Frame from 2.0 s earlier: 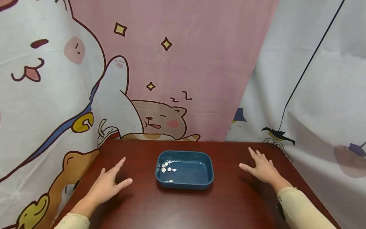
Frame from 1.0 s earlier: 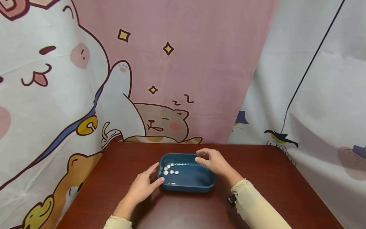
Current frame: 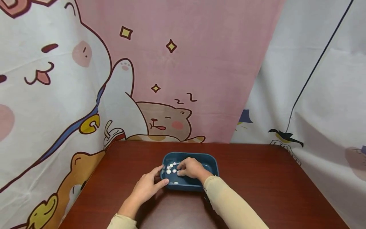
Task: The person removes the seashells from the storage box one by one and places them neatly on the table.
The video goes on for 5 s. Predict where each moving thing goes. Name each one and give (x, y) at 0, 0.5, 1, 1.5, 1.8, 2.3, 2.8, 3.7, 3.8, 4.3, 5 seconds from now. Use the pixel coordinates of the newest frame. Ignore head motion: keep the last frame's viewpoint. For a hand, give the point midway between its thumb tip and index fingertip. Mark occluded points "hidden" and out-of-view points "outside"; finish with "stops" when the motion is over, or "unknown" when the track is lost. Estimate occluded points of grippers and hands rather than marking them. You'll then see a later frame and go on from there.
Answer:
small white seashell: (178, 171) (179, 171) (179, 173) (195, 171) (205, 170) (220, 168) stops
right hand: (181, 173) (181, 173) (182, 174) (215, 154) (229, 166) (224, 170) (224, 170) (183, 165) (180, 168) (175, 172) (182, 176)

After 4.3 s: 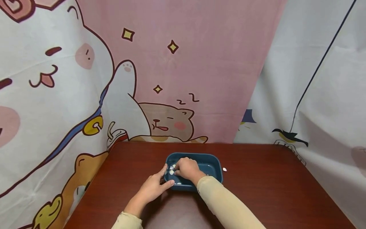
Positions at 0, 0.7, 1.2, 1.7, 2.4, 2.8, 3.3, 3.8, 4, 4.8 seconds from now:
small white seashell: (176, 172) (182, 173) (182, 173) (182, 173) (191, 161) (233, 165) (229, 170) stops
right hand: (178, 172) (185, 177) (184, 176) (184, 174) (195, 163) (237, 167) (234, 172) (232, 172) (232, 172) (233, 154)

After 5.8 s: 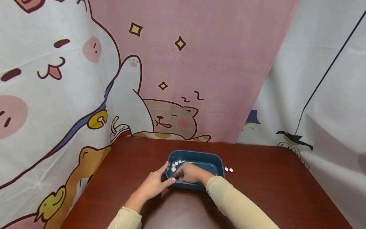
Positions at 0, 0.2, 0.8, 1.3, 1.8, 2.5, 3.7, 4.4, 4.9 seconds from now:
small flat pale seashell: hidden hidden hidden hidden (180, 174) (180, 170) hidden hidden (216, 156)
right hand: (180, 181) (177, 182) (176, 180) (183, 172) (183, 176) (184, 173) (179, 172) (182, 170) (218, 156)

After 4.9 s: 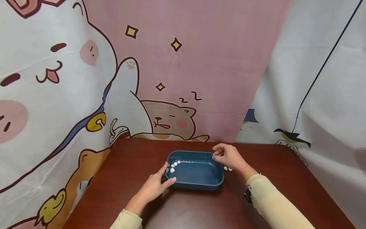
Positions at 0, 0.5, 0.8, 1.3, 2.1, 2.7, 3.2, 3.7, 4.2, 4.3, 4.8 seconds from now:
small flat pale seashell: (214, 156) (225, 165) (232, 166) (234, 168) stops
right hand: (216, 155) (229, 164) (236, 165) (238, 168) (225, 153) (185, 174) (180, 173) (176, 176) (176, 179) (176, 179) (183, 174)

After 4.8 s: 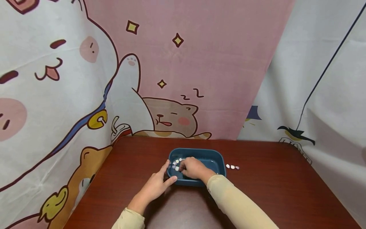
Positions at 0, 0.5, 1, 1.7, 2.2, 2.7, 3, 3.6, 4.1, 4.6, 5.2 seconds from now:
small lilac-white seashell: hidden hidden hidden (198, 170) (200, 169) (198, 170) (198, 170) (243, 150) (241, 168) stops
right hand: (185, 172) (189, 171) (190, 170) (201, 172) (203, 171) (201, 171) (201, 172) (245, 152) (245, 170) (243, 160) (200, 176)

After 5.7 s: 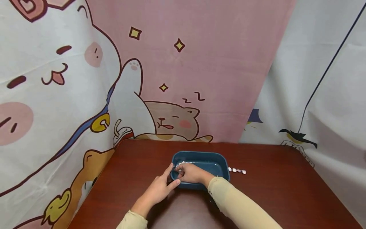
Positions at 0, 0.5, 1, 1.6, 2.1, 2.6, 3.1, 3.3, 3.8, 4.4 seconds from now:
small purplish seashell: hidden hidden hidden hidden hidden (181, 164) (222, 154) (239, 159) (247, 169) (250, 173)
right hand: (179, 176) (179, 176) (182, 174) (179, 178) (179, 175) (183, 169) (226, 151) (242, 156) (252, 166) (255, 170)

